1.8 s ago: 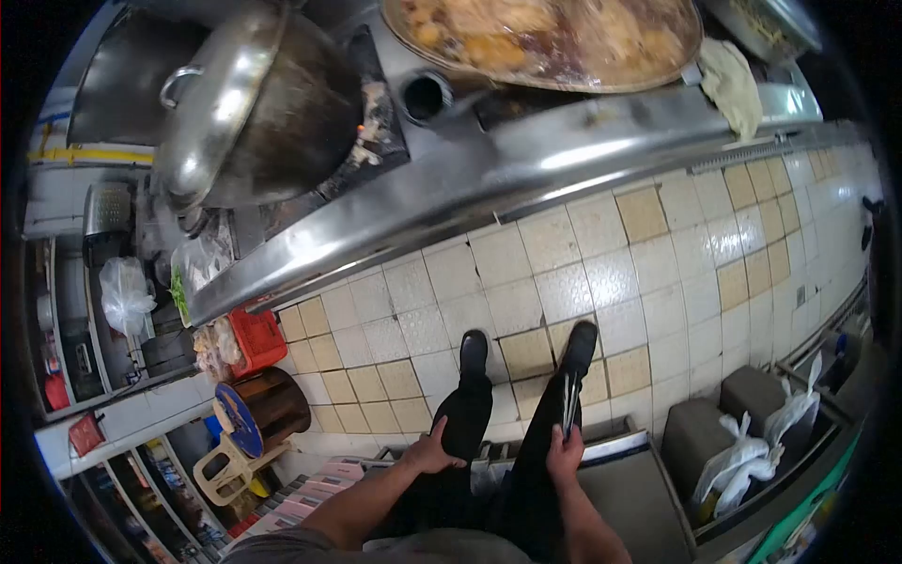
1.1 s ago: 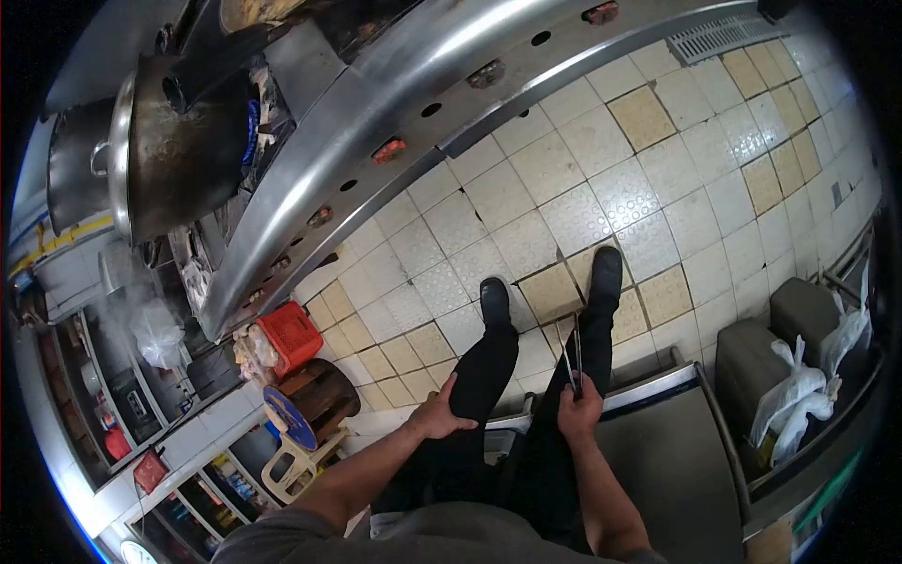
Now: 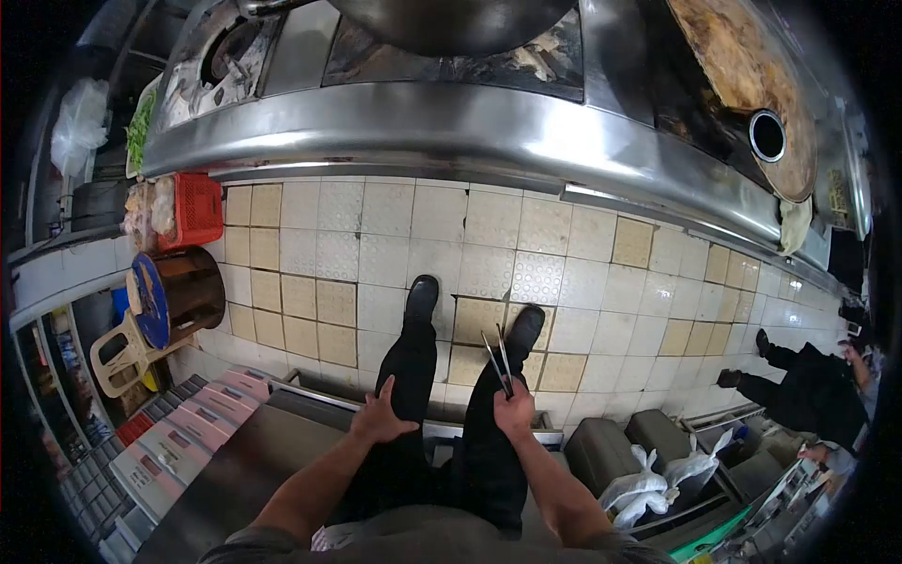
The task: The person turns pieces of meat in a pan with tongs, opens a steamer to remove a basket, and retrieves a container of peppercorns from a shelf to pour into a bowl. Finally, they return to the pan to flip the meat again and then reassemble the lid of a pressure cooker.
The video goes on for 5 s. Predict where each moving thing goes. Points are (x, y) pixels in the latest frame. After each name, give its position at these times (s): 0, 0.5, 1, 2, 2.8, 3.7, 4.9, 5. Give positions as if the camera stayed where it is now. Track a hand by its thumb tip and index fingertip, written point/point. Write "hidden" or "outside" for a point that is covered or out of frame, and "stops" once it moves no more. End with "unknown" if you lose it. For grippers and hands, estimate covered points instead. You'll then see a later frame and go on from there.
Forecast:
metal tongs: (499, 362) (551, 389) (555, 454) (608, 460) (535, 451) (585, 449) (627, 490) (621, 485)
lidded steel pot with loop handles: (451, 21) (451, 21) outside outside outside outside outside outside
left hand: (416, 425)/(387, 372) (287, 178)/(309, 210) outside (201, 48)/(217, 61) (345, 351)/(343, 349) (256, 157)/(265, 174) outside/(262, 6) outside/(251, 17)
right hand: (503, 388)/(505, 376) (544, 424)/(551, 411) (538, 480)/(550, 470) (590, 481)/(595, 476) (520, 469)/(520, 474) (569, 471)/(569, 471) (603, 503)/(599, 499) (599, 497)/(596, 495)

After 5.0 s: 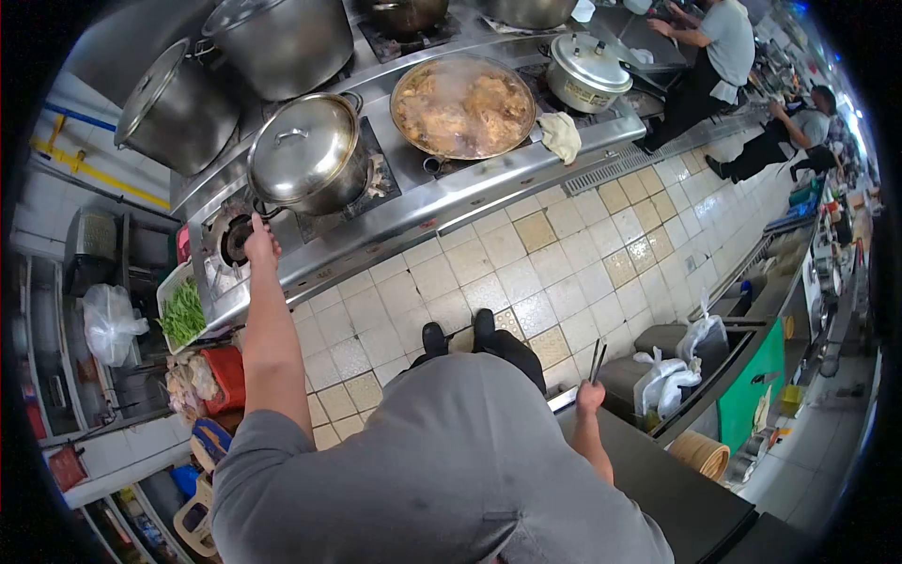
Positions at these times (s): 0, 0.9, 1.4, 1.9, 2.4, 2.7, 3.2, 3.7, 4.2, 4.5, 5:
metal tongs: (596, 362) (599, 261) (611, 313) (609, 293) (601, 391) (598, 376) (582, 268) (550, 142) (538, 118) (529, 122) (523, 118)
browned piece of meat: (493, 130) (493, 130) (493, 130) (493, 130) (493, 130) (493, 130) (493, 130) (493, 130) (490, 116) (488, 115) (483, 100)
left hand: (255, 210)/(270, 224) (427, 335)/(421, 337) (438, 387)/(433, 391) (393, 330)/(391, 334) (364, 327)/(358, 328) (380, 336)/(378, 343) (352, 342)/(352, 347) (394, 347)/(397, 357) (437, 297)/(428, 302) (418, 345)/(414, 356) (394, 301)/(394, 309)
right hand: (585, 378)/(587, 381) (603, 274)/(609, 276) (610, 318)/(615, 329) (605, 304)/(609, 314) (593, 398)/(592, 407) (598, 388)/(597, 398) (581, 284)/(591, 279) (565, 159)/(570, 147) (554, 122)/(557, 120) (544, 125)/(552, 128) (532, 122)/(537, 117)

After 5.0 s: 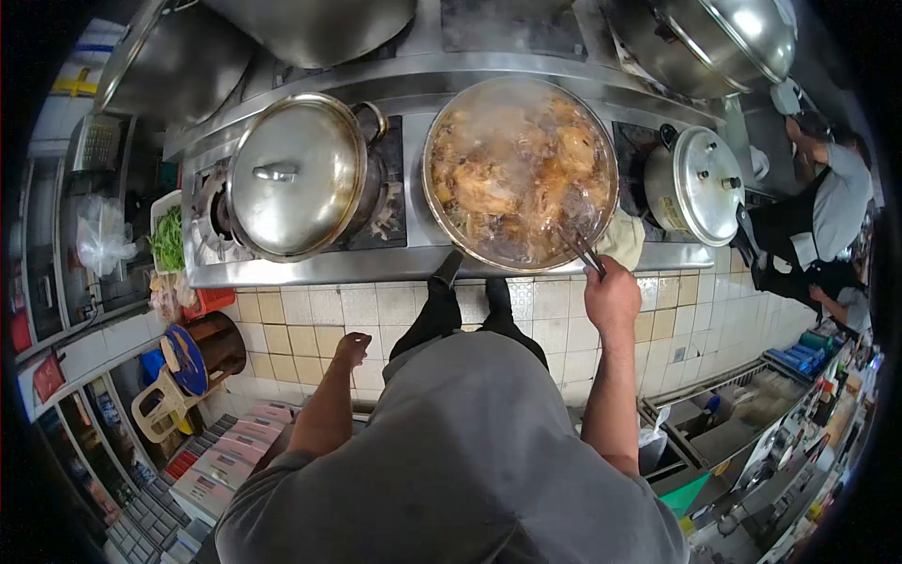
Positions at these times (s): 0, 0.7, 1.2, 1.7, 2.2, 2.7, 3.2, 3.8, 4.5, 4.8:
metal tongs: (584, 251) (615, 266) (576, 269) (525, 181) (477, 174) (529, 223) (553, 269) (556, 281) (519, 233) (524, 239)
browned piece of meat: (550, 200) (559, 223) stops
large browned piece of meat: (485, 186) (485, 186) (485, 186) (485, 186) (485, 186) (481, 202) (503, 203) (504, 214) (487, 196) (487, 188)
left hand: (369, 333)/(368, 335) (405, 343)/(400, 342) (415, 376)/(408, 373) (400, 373)/(394, 371) (380, 373)/(381, 375) (385, 354)/(380, 353) (398, 340)/(392, 339) (390, 362)/(388, 364) stops
right hand: (590, 268)/(601, 257) (620, 281)/(631, 263) (593, 287)/(600, 268) (546, 189)/(558, 178) (498, 175)/(510, 158) (550, 241)/(553, 228) (571, 291)/(577, 279) (576, 295)/(586, 281) (538, 251)/(541, 256) (542, 250)/(532, 264)

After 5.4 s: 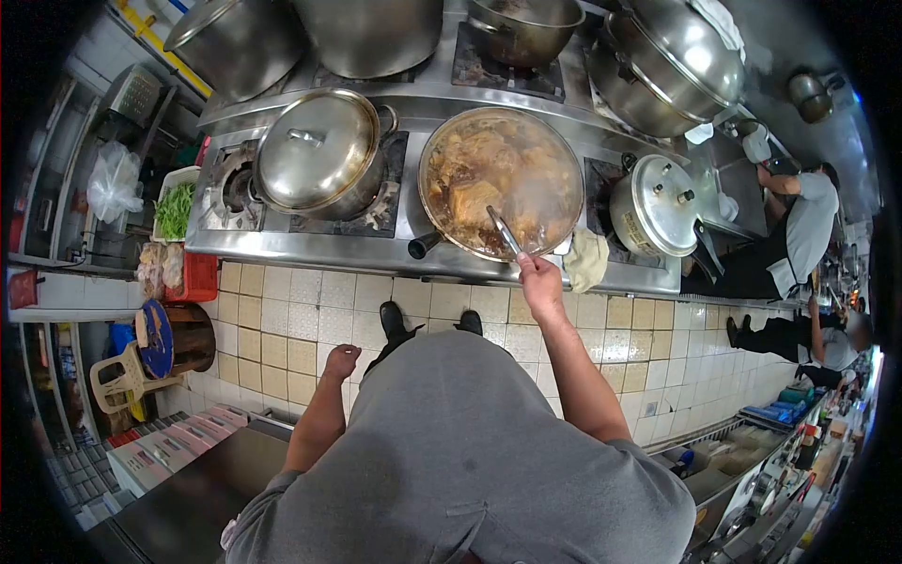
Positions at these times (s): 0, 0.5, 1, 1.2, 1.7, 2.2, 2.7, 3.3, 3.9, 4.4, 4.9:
metal tongs: (505, 233) (517, 244) (531, 262) (504, 239) (483, 212) (515, 233) (526, 239) (537, 227) (549, 237) (519, 163) (471, 134)
left hand: (359, 345)/(356, 348) (362, 342)/(358, 343) (359, 339)/(355, 341) (356, 347)/(352, 348) (354, 364)/(352, 365) (353, 356)/(349, 357) (354, 364)/(348, 364) (362, 348)/(357, 349) (363, 343)/(358, 346) (356, 346)/(353, 348) (350, 364)/(349, 366)
right hand: (522, 251)/(516, 264) (529, 264)/(532, 265) (532, 269)/(541, 253) (520, 259)/(527, 241) (496, 233)/(506, 227) (524, 256)/(530, 247) (533, 265)/(540, 256) (543, 253)/(551, 243) (555, 262)/(564, 253) (537, 178)/(540, 177) (489, 126)/(491, 123)

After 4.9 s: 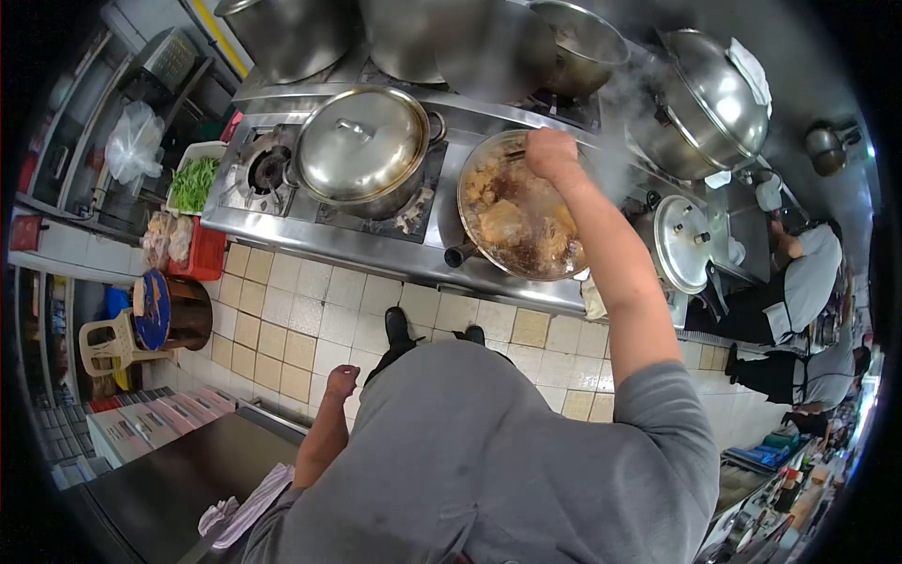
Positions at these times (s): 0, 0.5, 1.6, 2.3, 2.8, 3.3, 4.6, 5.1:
metal tongs: (517, 154) (562, 177) (580, 213) (582, 216) (582, 219) (604, 237) (732, 231) (737, 233)
domed steel steamer lid: (716, 92) (716, 92) (716, 92) (716, 92) (716, 92) (716, 92) (723, 83) (701, 37)
white cloth: (750, 73) (750, 73) (750, 73) (750, 73) (750, 73) (750, 73) (753, 53) outside
pale braised piece of meat: hidden (531, 180) (571, 195) (563, 196) (552, 182) (607, 203) hidden hidden
left hand: (358, 364)/(355, 366) (360, 353)/(357, 354) (388, 312)/(389, 314) (373, 332)/(371, 333) (371, 353)/(368, 348) (564, 272)/(580, 278) (765, 52)/(758, 42) outside
right hand: (536, 149)/(537, 146) (578, 191)/(582, 188) (574, 241)/(577, 240) (582, 242)/(580, 242) (583, 228)/(588, 235) (595, 263)/(609, 241) (725, 246)/(729, 247) (737, 104)/(734, 100)

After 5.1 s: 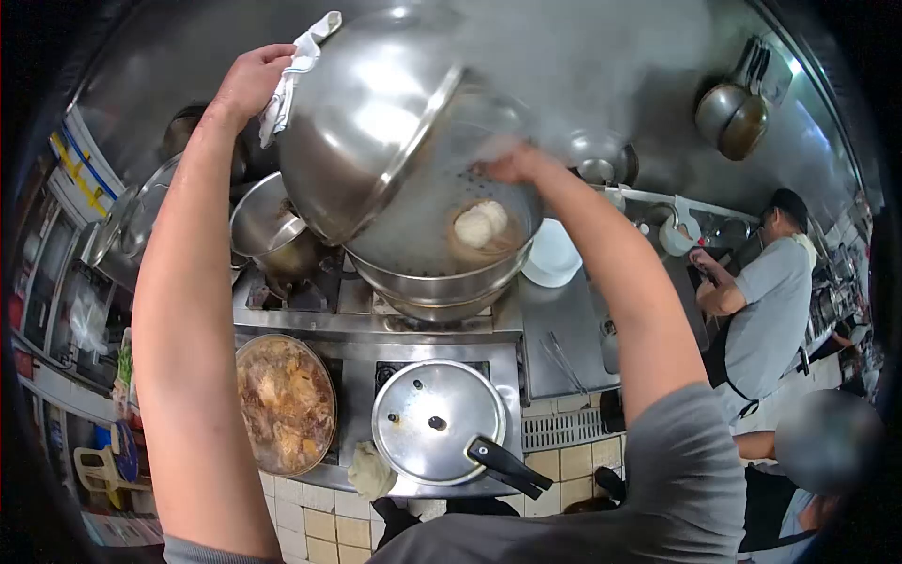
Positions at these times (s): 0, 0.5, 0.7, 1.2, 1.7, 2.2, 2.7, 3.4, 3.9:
metal tongs: (564, 362) (564, 362) (564, 362) (564, 362) (561, 362) (588, 386) (356, 516) (303, 522) (282, 523)
domed steel steamer lid: (369, 124) (366, 135) (378, 129) (444, 184) (458, 188) (445, 178) stops
white cloth: (293, 78) (281, 85) (288, 81) (442, 108) (469, 128) (443, 116) stops
bamboo basket with buns: (483, 231) (489, 164) (618, 119) (570, 253) (557, 244) (557, 244) (557, 244) (557, 244) hidden
left hand: (294, 54)/(296, 51) (288, 57)/(296, 54) (290, 55)/(296, 53) (425, 87)/(428, 80) (452, 111)/(458, 101) (244, 376)/(237, 358) outside outside outside
right hand: (485, 171)/(486, 166) (498, 129)/(494, 118) (635, 90)/(648, 91) (589, 244)/(587, 251) (571, 383)/(581, 374) (595, 405)/(595, 404) (437, 493)/(440, 472) (261, 469)/(277, 465) (310, 518)/(320, 512)

